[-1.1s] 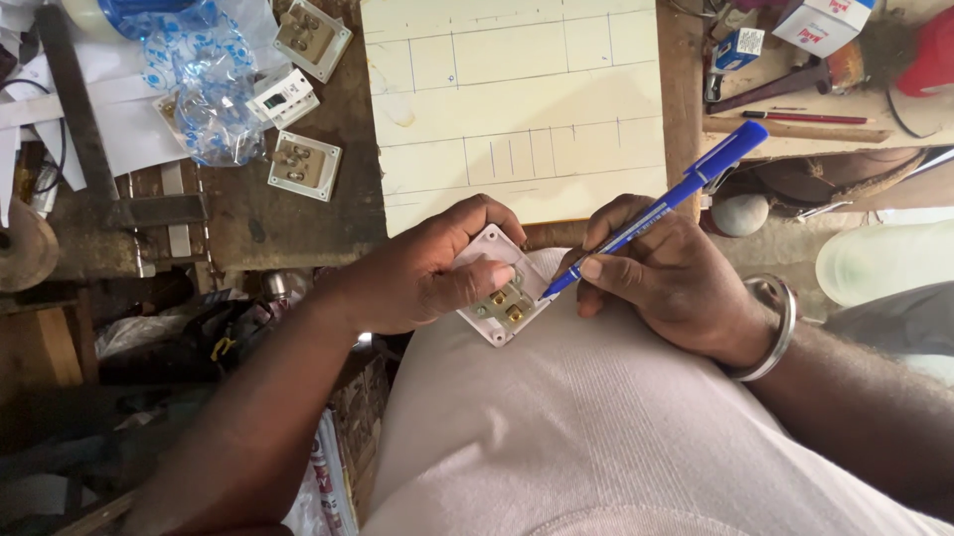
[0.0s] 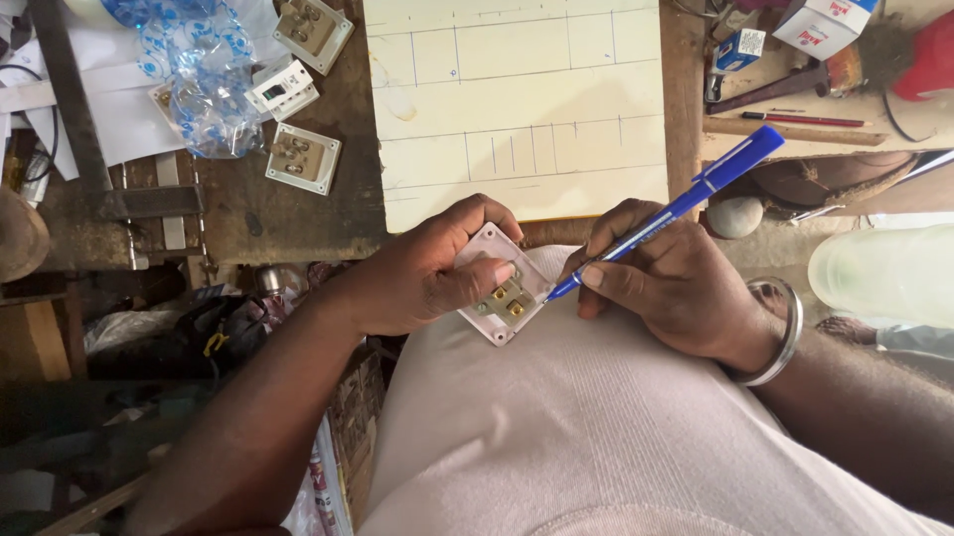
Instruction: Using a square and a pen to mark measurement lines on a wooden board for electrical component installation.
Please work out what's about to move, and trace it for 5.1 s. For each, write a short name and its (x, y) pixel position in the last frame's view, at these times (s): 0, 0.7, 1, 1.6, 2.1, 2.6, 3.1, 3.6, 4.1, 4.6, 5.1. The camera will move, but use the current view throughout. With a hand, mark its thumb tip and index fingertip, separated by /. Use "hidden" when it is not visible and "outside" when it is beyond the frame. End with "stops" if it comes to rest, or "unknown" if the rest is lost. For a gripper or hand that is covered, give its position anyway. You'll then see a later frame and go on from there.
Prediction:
white square electrical socket with brass terminals: (499, 286) (497, 283) (484, 244) (567, 80) (602, 83) stops
blue pen: (665, 214) (706, 203) (791, 185) (684, 187) (679, 188) (677, 189) (678, 188) (720, 170) (692, 158) (686, 161) (679, 162)
left hand: (506, 272)/(516, 246) (496, 265)/(516, 238) (476, 229)/(481, 181) (594, 69)/(583, 58) (633, 75)/(621, 50) (632, 75)/(620, 42) (630, 77)/(619, 45) stops
right hand: (594, 269)/(595, 263) (634, 250)/(630, 239) (711, 195)/(718, 185) (655, 174)/(670, 147) (648, 178)/(667, 151) (647, 178)/(664, 151) (647, 180)/(664, 151) (691, 140)/(691, 117) (642, 143)/(645, 136) (639, 143)/(644, 137) (632, 145)/(638, 137)

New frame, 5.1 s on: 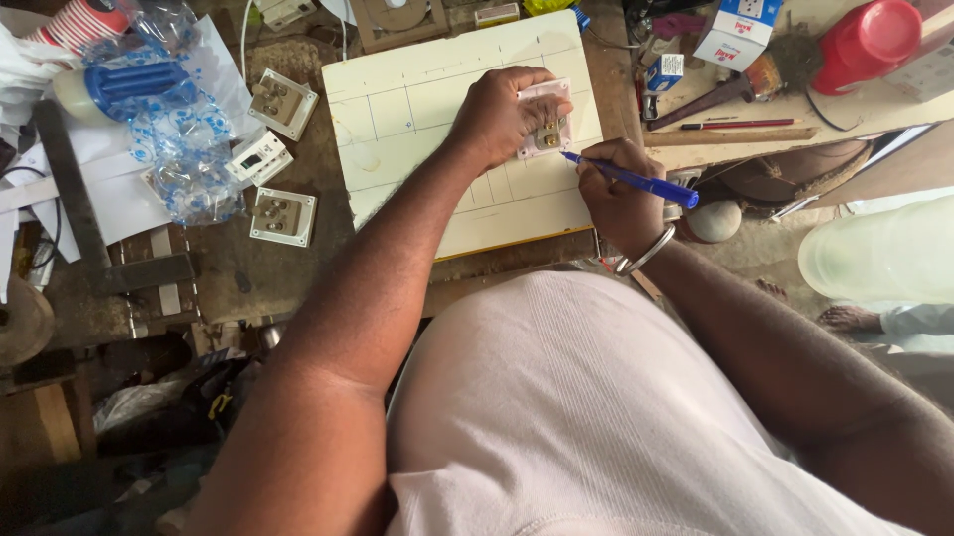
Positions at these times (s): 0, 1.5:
blue pen: (630, 177) (597, 178)
right hand: (584, 168)/(589, 160) (555, 174)/(557, 163)

